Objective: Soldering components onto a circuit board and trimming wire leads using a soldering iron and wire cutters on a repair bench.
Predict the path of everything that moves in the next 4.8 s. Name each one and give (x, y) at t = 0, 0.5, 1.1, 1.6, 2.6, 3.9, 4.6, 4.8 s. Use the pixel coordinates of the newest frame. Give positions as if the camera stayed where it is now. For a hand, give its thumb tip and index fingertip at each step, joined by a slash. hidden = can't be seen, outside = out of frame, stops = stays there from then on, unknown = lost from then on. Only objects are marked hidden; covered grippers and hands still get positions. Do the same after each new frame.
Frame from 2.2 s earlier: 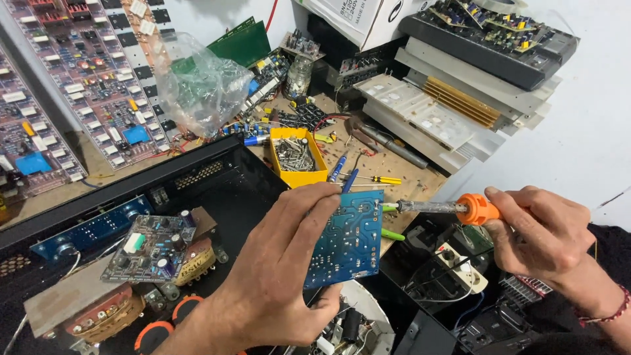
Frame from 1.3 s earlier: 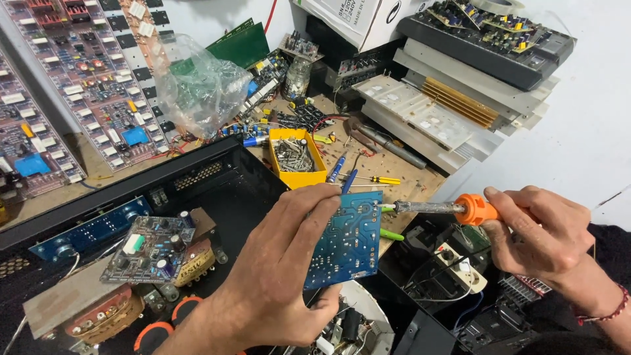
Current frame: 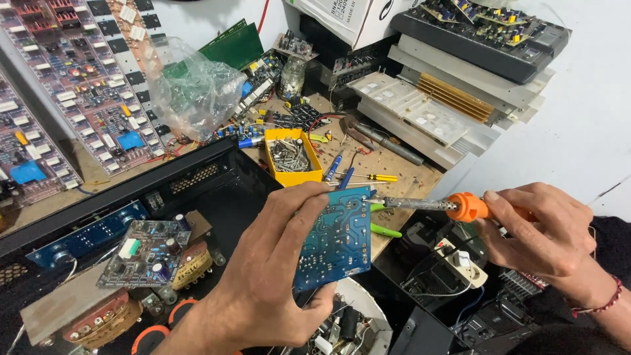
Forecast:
right hand: (480, 218)/(487, 196) (474, 213)/(486, 202) (474, 219)/(484, 200) (470, 220)/(481, 199) (466, 223)/(474, 194) (478, 217)/(486, 192) stops

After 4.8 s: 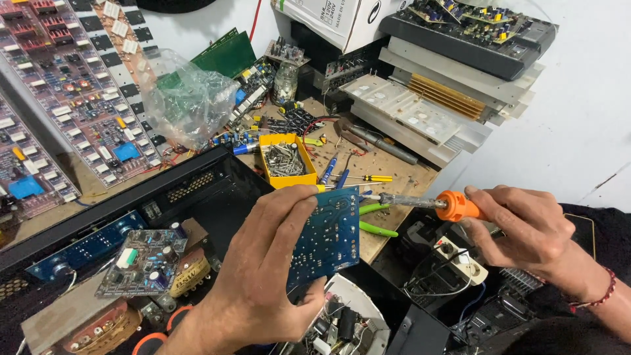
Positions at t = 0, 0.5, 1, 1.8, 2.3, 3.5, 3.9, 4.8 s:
right hand: (464, 217)/(470, 190) (459, 219)/(466, 194) (468, 215)/(477, 191) (476, 211)/(474, 189) (470, 212)/(469, 190) stops

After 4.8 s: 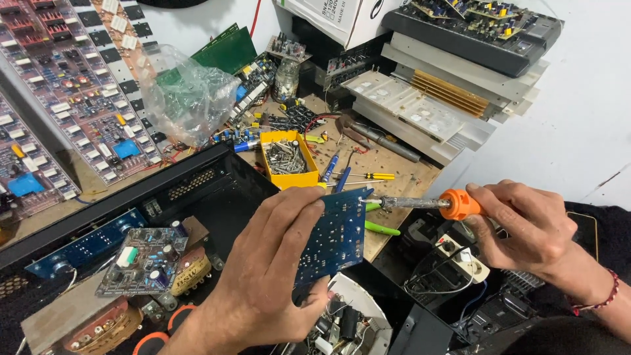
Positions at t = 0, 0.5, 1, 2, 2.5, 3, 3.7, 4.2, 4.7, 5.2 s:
blue-backed circuit board: (329, 236) (329, 236) (330, 237) (331, 238) (332, 238) (332, 237) (333, 237) (334, 237) (308, 215) (249, 188)
orange-handled soldering iron: (457, 204) (460, 205) (462, 205) (465, 207) (462, 208) (469, 208) (464, 208) (473, 205) (477, 199) (466, 193)
left hand: (331, 276)/(323, 207) (330, 276)/(323, 208) (333, 276)/(323, 206) (343, 284)/(321, 205) (339, 280)/(323, 210) (342, 279)/(322, 207) (339, 280)/(323, 208) (341, 279)/(322, 205) (294, 266)/(301, 182) (169, 210)/(288, 166)
right hand: (471, 212)/(473, 189) (473, 212)/(475, 190) (473, 212)/(476, 190) (478, 213)/(478, 191) (476, 213)/(477, 191) (478, 213)/(482, 189) (474, 214)/(477, 190) (481, 212)/(482, 188) (489, 208)/(490, 189) unknown

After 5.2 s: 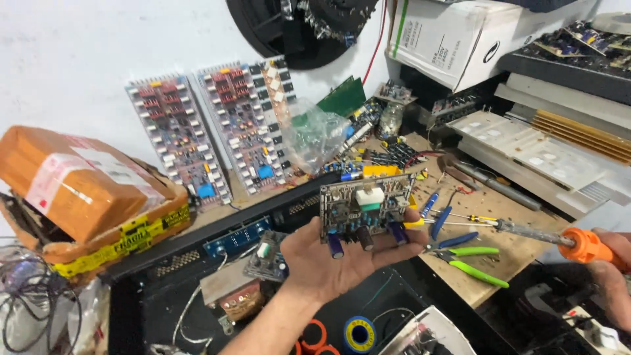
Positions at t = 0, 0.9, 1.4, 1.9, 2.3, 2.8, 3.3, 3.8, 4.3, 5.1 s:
blue-backed circuit board: (366, 208) (362, 201) (362, 200) (366, 194) (368, 198) (366, 197) (366, 199) (368, 200) (367, 198) (363, 195)
orange-handled soldering iron: (595, 247) (581, 239) (562, 227) (540, 222) (515, 207) (495, 207) (507, 207) stops
left hand: (318, 214)/(396, 195) (313, 207)/(392, 198) (314, 203)/(391, 191) (316, 202)/(396, 188) (314, 204)/(393, 190) (317, 201)/(393, 189) (317, 202)/(395, 194) (317, 203)/(396, 194) (316, 202)/(394, 192) (319, 195)/(399, 196)

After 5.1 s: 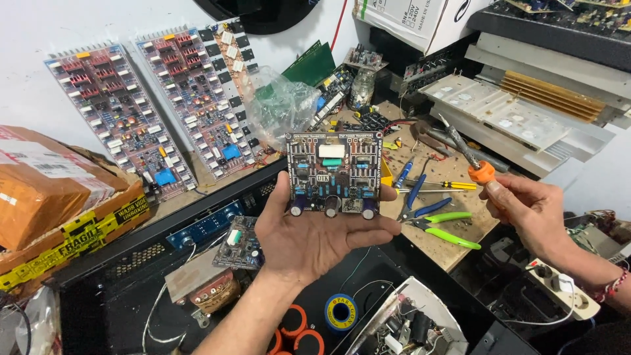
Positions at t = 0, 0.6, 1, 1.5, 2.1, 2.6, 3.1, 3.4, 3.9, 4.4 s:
blue-backed circuit board: (333, 173) (339, 176) (340, 177) (344, 178) (345, 178) (346, 179) (348, 180) (350, 180) (358, 180) (364, 183)
orange-handled soldering iron: (482, 173) (482, 175) (493, 176) (509, 178) (507, 177) (507, 176) (501, 177) (501, 178) (496, 177) (501, 175)
left hand: (284, 177)/(373, 171) (286, 179)/(377, 172) (288, 179)/(375, 175) (291, 180)/(378, 177) (292, 181)/(380, 180) (294, 181)/(380, 176) (294, 183)/(384, 176) (296, 183)/(383, 176) (301, 183)/(391, 179) (309, 186)/(396, 186)
right hand: (493, 187)/(481, 181) (493, 189)/(481, 185) (504, 189)/(491, 188) (519, 192)/(508, 188) (518, 192)/(507, 186) (518, 190)/(507, 186) (513, 192)/(502, 182) (512, 193)/(500, 187) (506, 190)/(497, 184) (511, 189)/(503, 186)

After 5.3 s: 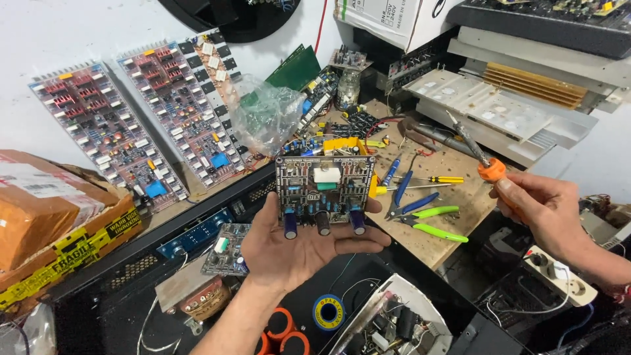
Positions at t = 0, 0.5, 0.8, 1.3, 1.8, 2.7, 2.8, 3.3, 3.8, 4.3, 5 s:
blue-backed circuit board: (323, 191) (322, 189) (328, 194) (331, 193) (333, 193) (335, 191) (337, 192) (341, 195) (363, 223) (392, 250) (402, 264)
orange-handled soldering iron: (492, 171) (490, 171) (491, 171) (492, 172) (491, 171) (491, 170) (492, 170) (493, 171) (503, 172) (513, 174) (522, 175)
left hand: (273, 197)/(356, 184) (271, 195)/(357, 184) (277, 200)/(360, 188) (278, 199)/(358, 186) (282, 199)/(360, 184) (283, 197)/(364, 186) (283, 198)/(364, 187) (288, 200)/(365, 189) (324, 237)/(374, 205) (379, 287)/(384, 209) (395, 307)/(395, 220)
right hand: (503, 183)/(491, 180) (502, 184)/(490, 183) (503, 185)/(491, 181) (502, 184)/(490, 189) (501, 184)/(491, 181) (502, 182)/(493, 178) (501, 183)/(492, 178) (502, 183)/(493, 178) (514, 184)/(503, 182) (524, 184)/(512, 187) (532, 187)/(521, 193)

